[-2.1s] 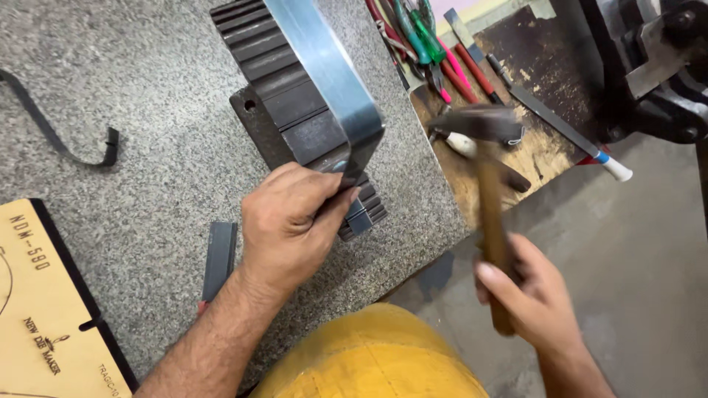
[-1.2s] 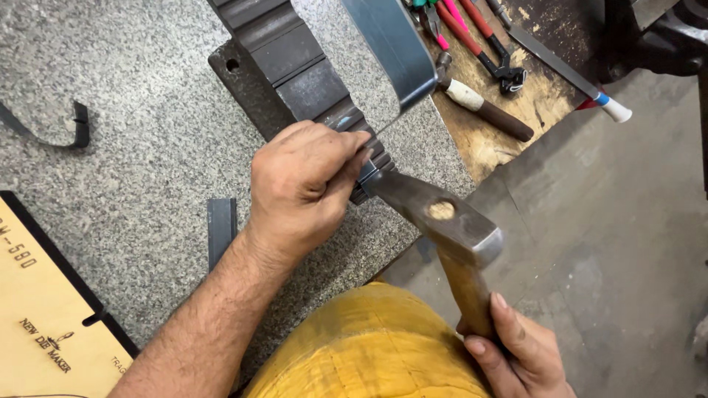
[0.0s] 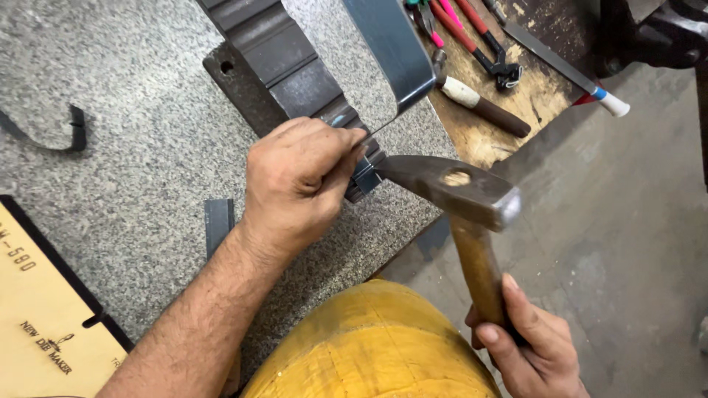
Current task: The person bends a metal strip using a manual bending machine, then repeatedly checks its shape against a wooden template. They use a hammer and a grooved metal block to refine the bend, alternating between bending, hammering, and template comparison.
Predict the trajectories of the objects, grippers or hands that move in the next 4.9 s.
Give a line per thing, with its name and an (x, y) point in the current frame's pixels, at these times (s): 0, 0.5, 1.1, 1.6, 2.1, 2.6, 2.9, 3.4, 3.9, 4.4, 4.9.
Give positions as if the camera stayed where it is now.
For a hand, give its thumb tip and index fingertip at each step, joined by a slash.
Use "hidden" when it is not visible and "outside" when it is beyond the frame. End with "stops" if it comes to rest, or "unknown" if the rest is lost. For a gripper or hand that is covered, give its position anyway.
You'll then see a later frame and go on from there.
bent blue steel strip: (400, 61) (399, 65) (407, 67) (391, 58) (406, 65) (412, 74) (416, 80) (386, 68) (97, 215) outside outside
wooden-handled cross-peen hammer: (473, 243) (500, 266) (466, 268) (480, 245) (467, 236) (507, 250) (485, 263) (469, 227) (412, 147) (425, 186) (425, 186)
left hand: (364, 146)/(358, 142) (364, 146)/(359, 144) (362, 146)/(360, 143) (364, 151)/(358, 144) (360, 151)/(358, 142) (360, 149)/(358, 146) (361, 154)/(362, 146) (358, 162)/(354, 157) (244, 303)/(237, 290) outside outside
right hand: (480, 331)/(507, 279) (493, 339)/(536, 294) (475, 342)/(510, 303) (488, 338)/(524, 289) (490, 333)/(516, 280) (509, 334)/(515, 280) (495, 347)/(530, 298) (490, 322)/(507, 261) (432, 197)/(436, 157) outside outside

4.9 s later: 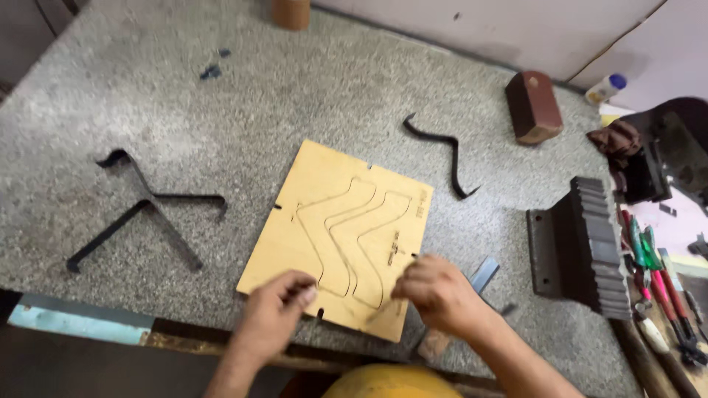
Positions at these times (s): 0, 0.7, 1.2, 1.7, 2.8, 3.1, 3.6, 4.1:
bent blue steel strip: (382, 310) (385, 222) (373, 214) (371, 213) (425, 232) (467, 266) (598, 309) (620, 355)
grooved dark metal block: (584, 249) (584, 249) (584, 249) (584, 249) (584, 249) (584, 249) (584, 249) (596, 235)
left hand: (315, 293)/(315, 284) (311, 275)/(315, 257) (315, 271)/(319, 268) (307, 271)/(318, 269) (341, 277)/(343, 241) (466, 248)/(467, 229) (646, 294)/(628, 284) (650, 326)/(629, 322)
right hand: (409, 289)/(393, 291) (367, 280)/(348, 268) (359, 276)/(345, 265) (357, 276)/(344, 264) (385, 266)/(369, 256) (470, 247)/(475, 237) (629, 302)/(636, 292) (583, 261)/(613, 238)

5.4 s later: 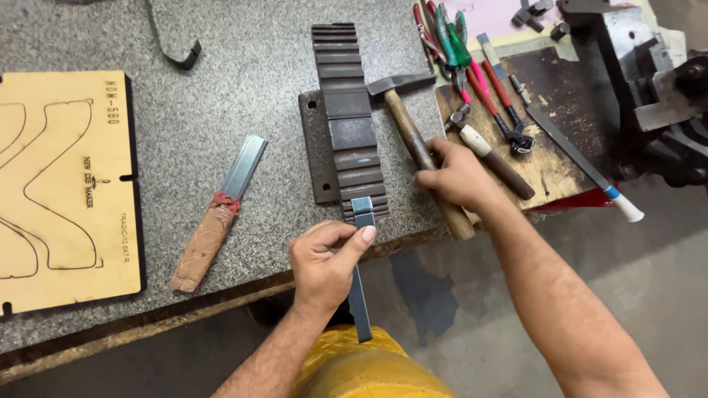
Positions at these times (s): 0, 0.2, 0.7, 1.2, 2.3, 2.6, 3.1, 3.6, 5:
bent blue steel strip: (358, 276) (360, 273) (362, 267) (357, 268) (358, 269) (352, 266) (266, 328) (169, 369) (76, 207)
wooden-handled cross-peen hammer: (420, 149) (426, 157) (454, 262) (438, 256) (434, 255) (467, 230) (456, 166) (462, 210) (462, 210)
grooved dark metal block: (343, 122) (343, 122) (343, 122) (343, 122) (343, 122) (343, 122) (343, 122) (379, 133) (346, 113)
left hand: (370, 231)/(362, 238) (373, 230)/(363, 237) (375, 224)/(366, 231) (375, 222)/(366, 227) (372, 225)/(362, 231) (368, 228)/(357, 231) (239, 294)/(232, 292) (66, 397)/(54, 395) (5, 308)/(8, 302)
right hand: (425, 184)/(430, 154) (424, 188)/(414, 162) (460, 307)/(462, 254) (444, 302)/(446, 244) (445, 305)/(442, 246) (467, 281)/(477, 224) (432, 207)/(450, 160) (354, 190)/(368, 132) (84, 285)/(59, 266)

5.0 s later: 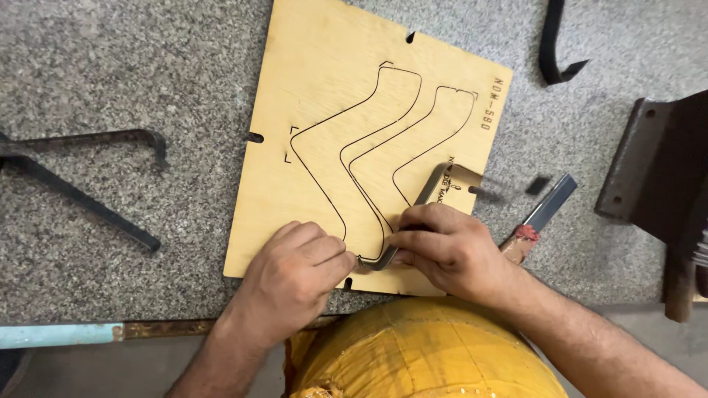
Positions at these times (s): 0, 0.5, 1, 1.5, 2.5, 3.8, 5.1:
bent blue steel strip: (431, 186) (429, 176) (428, 174) (427, 177) (428, 181) (461, 193) (688, 314)
grooved dark metal block: (666, 168) (666, 168) (666, 168) (666, 168) (666, 168) (666, 168) (705, 246)
left hand: (342, 267)/(350, 264) (339, 270)/(351, 262) (339, 266)/(350, 261) (339, 266)/(350, 261) (343, 274)/(362, 261) (348, 276)/(357, 233) (688, 328)/(680, 320)
right hand: (397, 260)/(390, 238) (399, 253)/(391, 237) (399, 251)/(391, 234) (399, 251)/(391, 236) (395, 252)/(392, 241) (421, 256)/(421, 242) outside

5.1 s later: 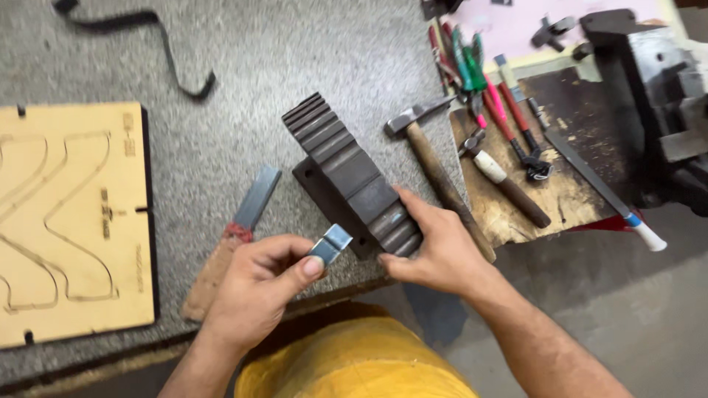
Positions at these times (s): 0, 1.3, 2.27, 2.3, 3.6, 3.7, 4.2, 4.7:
bent blue steel strip: (323, 250) (332, 274) (328, 277) (328, 277) (322, 286) (322, 276) stops
wooden-handled cross-peen hammer: (436, 177) (436, 177) (442, 200) (440, 212) (413, 305) (404, 279) (419, 297) (413, 299)
grooved dark metal block: (352, 179) (294, 244) (290, 249) stops
left hand: (317, 264)/(324, 259) (336, 284)/(331, 278) (333, 289)/(325, 281) (333, 289)/(326, 281) (326, 293)/(320, 282) (329, 292)/(321, 278) stops
right hand: (384, 257)/(392, 187) (378, 266)/(330, 212) (454, 241)/(442, 184) (457, 251)/(446, 195) (416, 313)/(404, 296) (423, 305)/(410, 295) (422, 306)/(409, 296) (416, 308)/(405, 296)

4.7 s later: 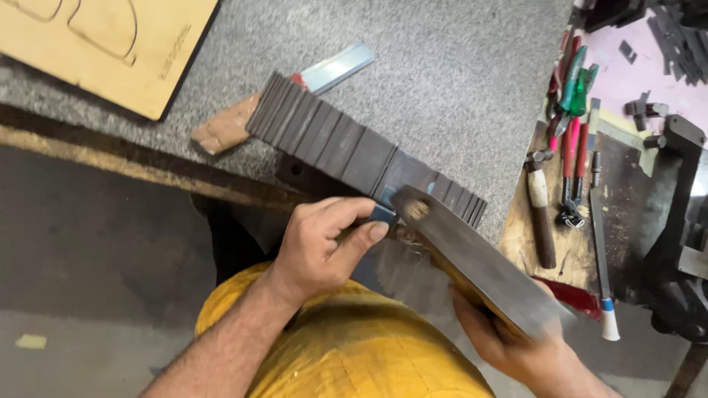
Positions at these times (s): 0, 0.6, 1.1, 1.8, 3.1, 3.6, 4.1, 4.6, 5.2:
bent blue steel strip: (382, 213) (378, 208) (366, 236) (122, 292) (175, 30) outside outside outside outside
wooden-handled cross-peen hammer: (478, 282) (447, 240) (512, 164) (543, 174) (543, 174) hidden hidden hidden hidden
grooved dark metal block: (363, 160) (363, 160) (363, 160) (390, 213) (507, 138) stops
left hand: (381, 226)/(378, 212) (380, 227)/(371, 209) (360, 257)/(358, 246) (121, 293)/(121, 268) outside outside outside outside outside
right hand: (462, 294)/(463, 276) (453, 284)/(443, 248) (503, 161)/(504, 120) (402, 266)/(442, 213) (194, 17)/(166, 12) (70, 27)/outside (102, 10)/outside (106, 12)/outside outside

